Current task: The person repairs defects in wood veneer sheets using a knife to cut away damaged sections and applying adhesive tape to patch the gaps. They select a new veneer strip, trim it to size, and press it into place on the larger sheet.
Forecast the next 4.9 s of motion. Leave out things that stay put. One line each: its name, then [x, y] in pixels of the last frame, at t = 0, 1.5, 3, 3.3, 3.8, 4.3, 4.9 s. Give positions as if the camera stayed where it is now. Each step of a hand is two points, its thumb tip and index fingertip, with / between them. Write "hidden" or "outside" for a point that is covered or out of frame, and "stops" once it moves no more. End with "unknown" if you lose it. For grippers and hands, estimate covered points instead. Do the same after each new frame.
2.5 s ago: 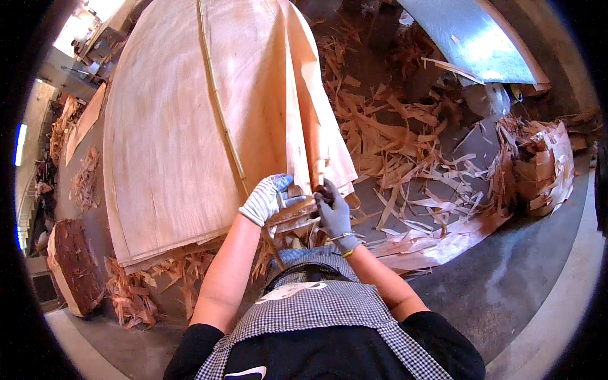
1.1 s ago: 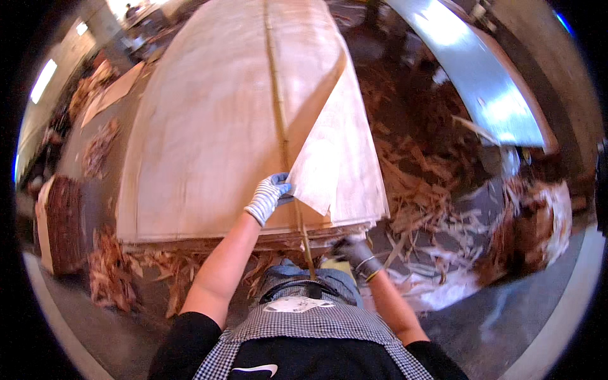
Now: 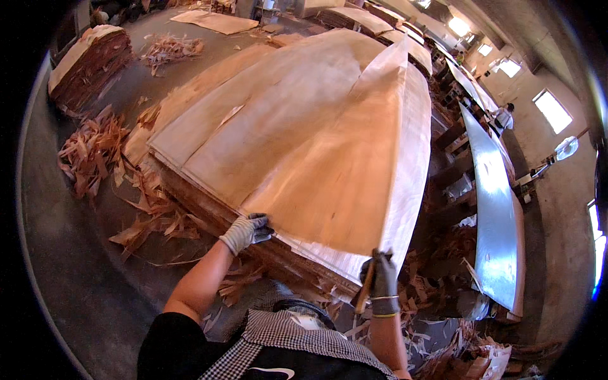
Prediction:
large cracked veneer sheet: [304, 142] [372, 173] [479, 226] [477, 223] [475, 214] stops
long bamboo stick: [366, 287] [421, 370] hidden hidden hidden [502, 313] [514, 296]
black utility knife: [358, 296] [412, 367] hidden hidden hidden hidden hidden
left hand: [264, 219]/[269, 220] [224, 238]/[233, 233] [469, 278]/[467, 278] [464, 284]/[461, 285] [460, 277]/[454, 277] [460, 283]/[452, 284] [464, 288]/[459, 288]
right hand: [378, 248]/[373, 260] [430, 343]/[427, 346] [512, 310]/[513, 310] [510, 305]/[511, 305] [505, 296]/[505, 297] [482, 334]/[481, 331] [498, 306]/[498, 307]

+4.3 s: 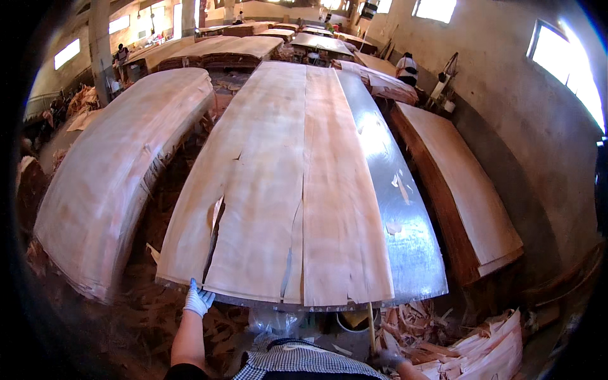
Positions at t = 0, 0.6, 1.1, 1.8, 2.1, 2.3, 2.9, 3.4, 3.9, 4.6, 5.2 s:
large cracked veneer sheet: [280, 171] [286, 169] [313, 188] [296, 185] [317, 186] stops
long bamboo stick: [371, 325] [396, 268] [411, 223] [377, 185] [379, 214] stops
black utility knife: hidden hidden hidden hidden hidden [383, 372] outside outside outside outside hidden
left hand: [193, 279]/[203, 283] [228, 287]/[233, 288] [227, 282]/[232, 285] [235, 284]/[241, 288] [211, 303]/[222, 306] [214, 301]/[222, 307] [259, 309]/[263, 313] [278, 327]/[278, 330] [340, 364]/[337, 363] [354, 378]/[350, 377] outside/[343, 379]
right hand: [370, 361]/[375, 352] [403, 293]/[405, 294] [434, 333]/[436, 334] [409, 297]/[411, 292] [359, 309]/[347, 312] [405, 360]/[358, 376] outside outside unknown

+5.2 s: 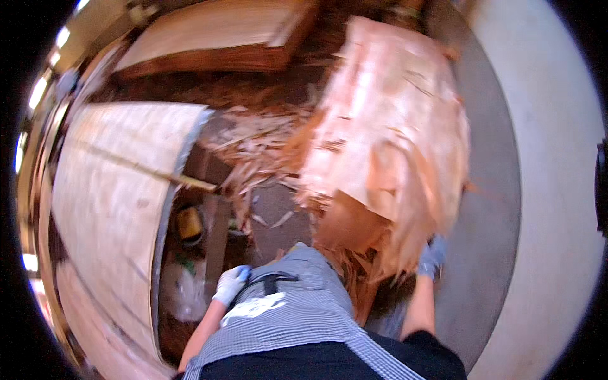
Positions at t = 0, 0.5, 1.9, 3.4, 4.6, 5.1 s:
black utility knife: hidden hidden [126, 252] hidden [171, 262] [148, 267]
long curled veneer strip: [418, 180] [437, 161] [77, 260] [87, 318] [110, 242] [104, 248]
left hand: [248, 271]/[247, 269] [261, 262]/[262, 259] [101, 296]/[100, 291] unknown
right hand: [427, 239]/[430, 237] [448, 225]/[454, 215] [121, 238]/[112, 236] [155, 273]/[155, 269] [169, 267]/[173, 263] [145, 268]/[148, 264]

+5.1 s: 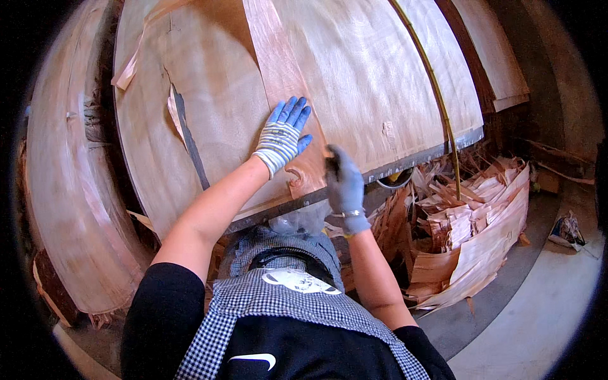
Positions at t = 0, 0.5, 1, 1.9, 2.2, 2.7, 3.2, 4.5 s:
black utility knife: [333, 166] [300, 91] [301, 144] [307, 91] [304, 107] [299, 139] [296, 138] [314, 149]
long curled veneer strip: [273, 52] [257, 15] [261, 17] [254, 15] [265, 12] outside [203, 23] [163, 99]
small tapered veneer patch: hidden hidden hidden hidden [315, 147] [311, 126] [301, 108] [318, 133]
left hand: [307, 135]/[308, 108] [275, 60]/[284, 45] [292, 74]/[286, 45] [293, 81]/[287, 45] [290, 81]/[286, 43] [293, 69]/[280, 39] outside [325, 229]/[321, 225]
right hand: [327, 162]/[332, 160] [301, 102]/[310, 103] [310, 161]/[314, 157] [316, 103]/[323, 102] [344, 229]/[350, 219] [307, 153]/[310, 148] [304, 154]/[308, 147] [395, 240]/[395, 234]

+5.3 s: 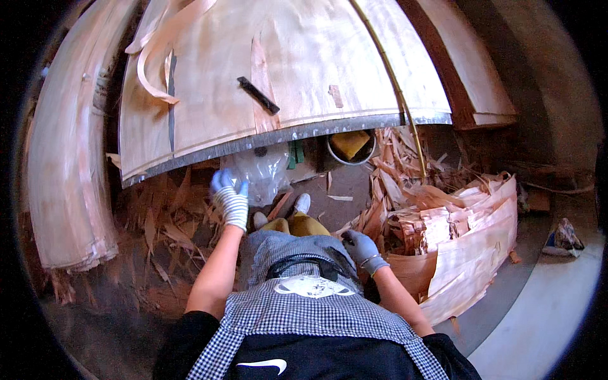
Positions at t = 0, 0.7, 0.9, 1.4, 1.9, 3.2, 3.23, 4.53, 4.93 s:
clear plastic bag: [258, 171] [278, 192] [276, 195] [261, 240] [307, 227] [379, 89] [380, 87] [415, 46] [415, 46]
white tape roll: [260, 157] [277, 167] [273, 169] [258, 182] [323, 160] [392, 71] [396, 71] [403, 94] [368, 101]
black tape roll core: [260, 151] hidden hidden hidden hidden hidden hidden [392, 98] [345, 109]
left hand: [245, 183]/[224, 168] [248, 172]/[252, 168] [250, 171]/[256, 165] [252, 166]/[262, 171] [351, 156]/[358, 162] [331, 54]/[331, 60] [333, 55]/[333, 60] [298, 80]/[277, 60] [362, 85]/[358, 79]
right hand: [344, 242]/[345, 238] [333, 252]/[333, 246] [328, 236]/[328, 230] [335, 211]/[336, 194] [323, 160]/[319, 142] [421, 93]/[424, 75] [427, 95]/[430, 76] [431, 125]/[424, 115] [418, 113]/[397, 102]

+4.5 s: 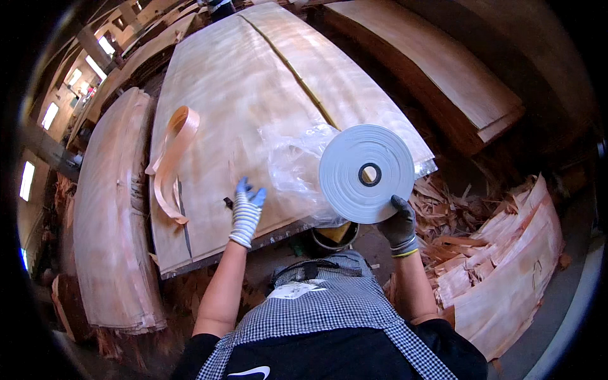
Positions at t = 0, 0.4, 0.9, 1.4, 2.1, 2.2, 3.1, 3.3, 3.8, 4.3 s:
white tape roll: [367, 174] [316, 203] [315, 222] [308, 236] [302, 243] [306, 245] [308, 254] [306, 259] [286, 234] [295, 244]
black tape roll core: [370, 175] [320, 204] [317, 226] [308, 242] [304, 248] [309, 250] [311, 261] [310, 267] [293, 233] [335, 215]
left hand: [267, 194]/[250, 179] [279, 207]/[290, 194] [274, 225]/[291, 210] [267, 242]/[285, 224] [252, 218]/[274, 214] [256, 232]/[278, 224] [266, 256]/[288, 236] [266, 262]/[288, 246] [253, 230]/[273, 216] [272, 241]/[286, 225]
right hand: [394, 200]/[386, 192] [360, 202]/[342, 196] [361, 221]/[346, 215] [351, 245]/[337, 231] [338, 228]/[325, 221] [342, 237]/[334, 224] [350, 256]/[337, 246] [351, 262]/[338, 252] [338, 215]/[337, 197] [334, 213]/[330, 213]

